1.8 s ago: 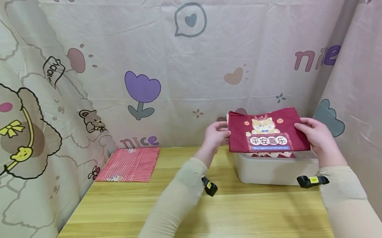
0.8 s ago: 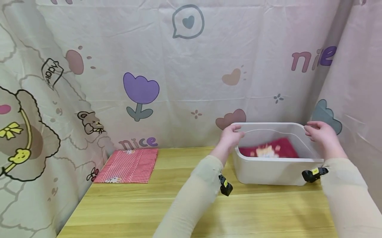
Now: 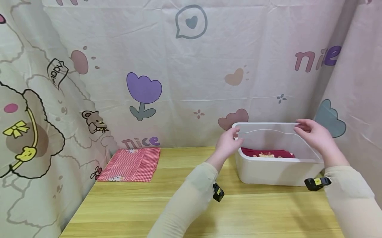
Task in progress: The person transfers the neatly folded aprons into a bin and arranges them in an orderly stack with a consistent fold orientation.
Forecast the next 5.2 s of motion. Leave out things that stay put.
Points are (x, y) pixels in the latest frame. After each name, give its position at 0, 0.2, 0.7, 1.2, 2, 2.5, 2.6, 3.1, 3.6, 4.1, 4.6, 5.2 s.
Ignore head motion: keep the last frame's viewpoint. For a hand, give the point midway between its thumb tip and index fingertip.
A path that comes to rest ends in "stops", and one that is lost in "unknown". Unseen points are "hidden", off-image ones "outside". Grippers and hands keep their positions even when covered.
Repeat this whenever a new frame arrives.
pink checkered folded apron: (131, 165) (131, 165) (131, 165) (131, 165) (131, 165) (131, 165) (131, 165) (131, 165) (131, 165) (144, 167) (166, 172) (180, 176)
left hand: (239, 134) (236, 136) (228, 144) (217, 149) (179, 152) (155, 158) (150, 159) (136, 168) (136, 175) (152, 178) (174, 185) (190, 191)
right hand: (294, 125) (290, 126) (279, 131) (266, 137) (238, 144) (223, 154) (220, 156) (209, 166) (203, 171) (204, 171) (209, 169) (213, 169)

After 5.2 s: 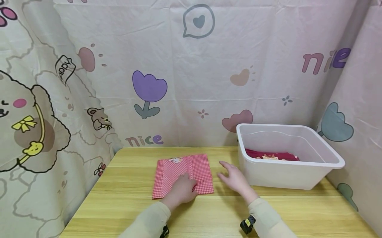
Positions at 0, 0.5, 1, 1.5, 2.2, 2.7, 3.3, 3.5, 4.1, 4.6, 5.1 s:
left hand: (193, 191) (192, 185) (170, 171) (156, 170) (151, 171) (155, 175) (154, 178) (154, 178) (154, 175) (153, 177) (154, 178)
right hand: (216, 169) (216, 169) (214, 169) (211, 171) (210, 171) (209, 174) (208, 173) (208, 173) (209, 171) (205, 174) (201, 174)

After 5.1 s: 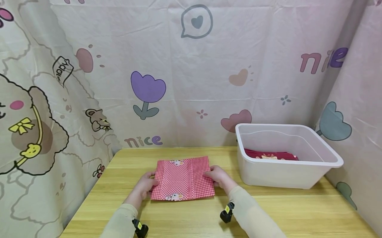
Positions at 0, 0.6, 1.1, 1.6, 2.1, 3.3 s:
pink checkered folded apron: (183, 178) (182, 179) (182, 179) (181, 173) (183, 154) hidden
left hand: (153, 179) (152, 181) (151, 179) (148, 172) (148, 152) unknown
right hand: (200, 174) (198, 175) (199, 175) (199, 168) (204, 148) unknown

